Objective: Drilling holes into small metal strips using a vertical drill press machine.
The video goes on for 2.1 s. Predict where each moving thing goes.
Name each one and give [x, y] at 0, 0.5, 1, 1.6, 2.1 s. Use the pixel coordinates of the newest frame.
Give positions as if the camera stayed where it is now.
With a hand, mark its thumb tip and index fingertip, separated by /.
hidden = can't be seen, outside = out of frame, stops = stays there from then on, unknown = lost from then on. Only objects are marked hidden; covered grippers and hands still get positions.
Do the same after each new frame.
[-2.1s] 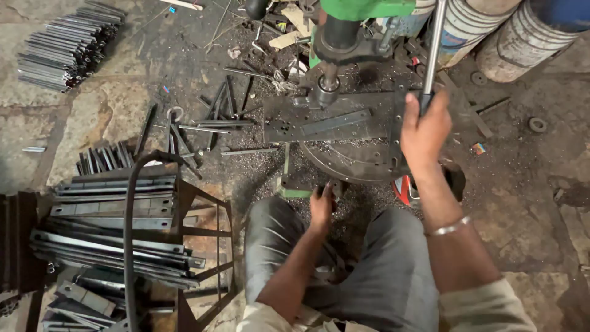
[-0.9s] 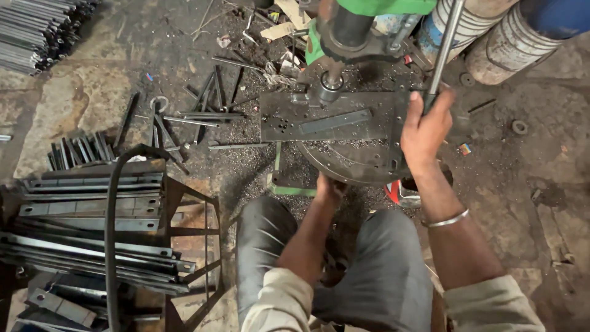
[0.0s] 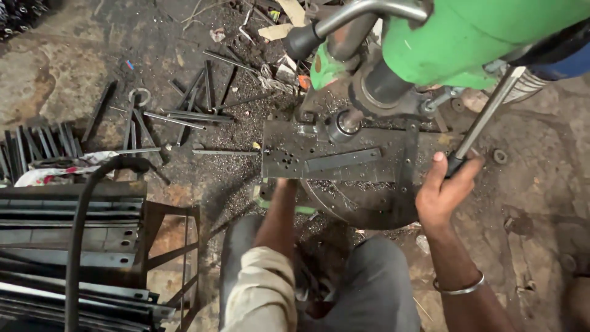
drill press feed lever with black grip: [485, 115] [489, 122] hidden hidden [538, 186]
round metal disc with center hole: hidden [275, 115] [297, 57] [314, 53] [319, 61]
left hand: [284, 144]/[294, 138] [260, 108]/[273, 117] [306, 61]/[305, 64] [332, 49]/[320, 56] [288, 93]/[295, 97]
right hand: [441, 152]/[457, 152] [447, 157]/[461, 153] [496, 206]/[524, 194] [496, 200]/[516, 188] [492, 201]/[532, 190]

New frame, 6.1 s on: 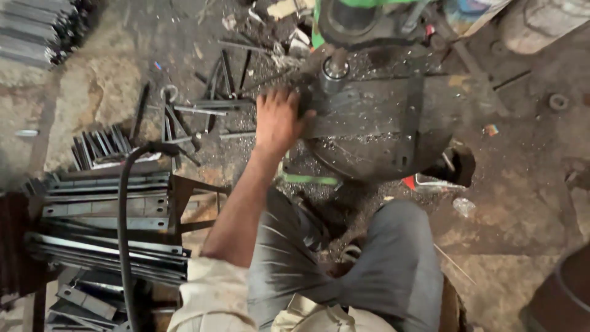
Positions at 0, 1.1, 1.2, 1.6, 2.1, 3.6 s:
flat metal strip: [309, 103] [401, 203] [411, 213] [413, 221] [393, 200] [334, 120]
left hand: [313, 112]/[294, 96] [401, 251]/[397, 241] [410, 260]/[405, 249] [414, 268]/[411, 258] [397, 239]/[398, 232] [333, 137]/[325, 115]

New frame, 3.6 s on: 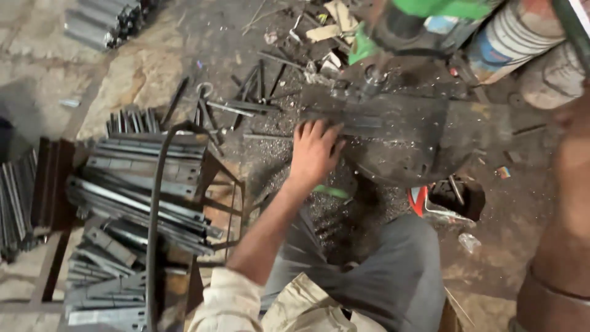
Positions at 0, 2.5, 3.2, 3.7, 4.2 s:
flat metal strip: [343, 124] [332, 108] stops
drill press feed lever with black grip: [573, 32] [524, 58] [526, 65] [526, 69] [518, 59]
left hand: [341, 138]/[336, 119] [323, 114]/[311, 102] [329, 116]/[315, 106] stops
right hand: [549, 83]/[539, 66] [540, 107]/[519, 97] unknown

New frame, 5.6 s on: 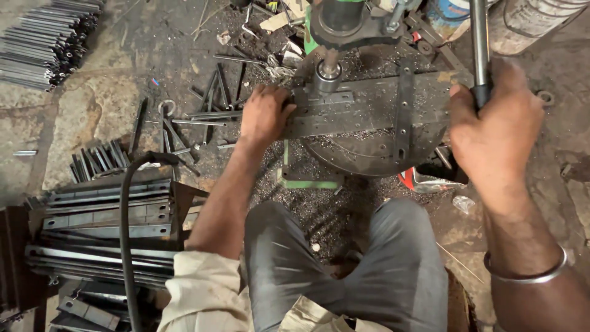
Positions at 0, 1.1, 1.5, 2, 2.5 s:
drill press feed lever with black grip: [480, 46] [486, 28] stops
right hand: [461, 88]/[484, 79] [465, 83]/[487, 67] [462, 78]/[489, 60] stops

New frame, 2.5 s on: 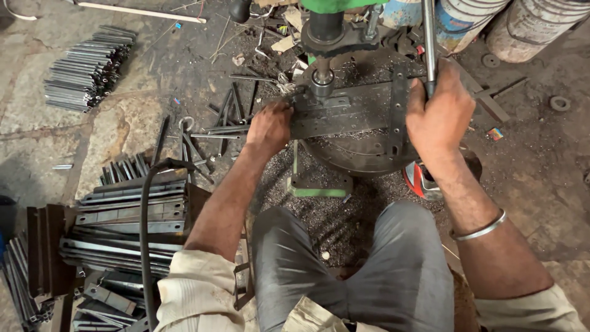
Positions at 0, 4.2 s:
flat metal strip: [313, 105] [351, 152]
left hand: [287, 113]/[290, 114] [324, 172]/[327, 170]

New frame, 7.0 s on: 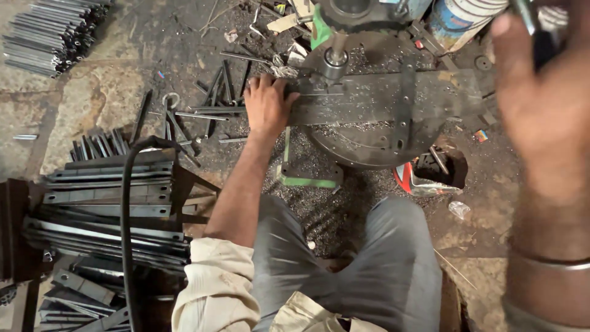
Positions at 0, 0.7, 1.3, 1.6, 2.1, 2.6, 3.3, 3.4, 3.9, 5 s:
drill press feed lever with black grip: [527, 18] [503, 14] outside outside outside outside outside outside outside outside
left hand: [297, 95]/[285, 83] [305, 102]/[291, 90] [304, 98]/[288, 88] [307, 94]/[289, 85] [305, 97]/[288, 84] [309, 94]/[293, 83] [310, 94]/[296, 81] [310, 94]/[295, 81] [310, 96]/[296, 85] [311, 98]/[297, 87]
right hand: [512, 60]/[528, 26] [502, 69]/[507, 51] [482, 38]/[511, 19] [492, 33]/[530, 3] [479, 41]/[513, 17] [483, 45]/outside [501, 34]/outside [508, 29]/outside [485, 53]/[519, 15] [487, 59]/[511, 24]

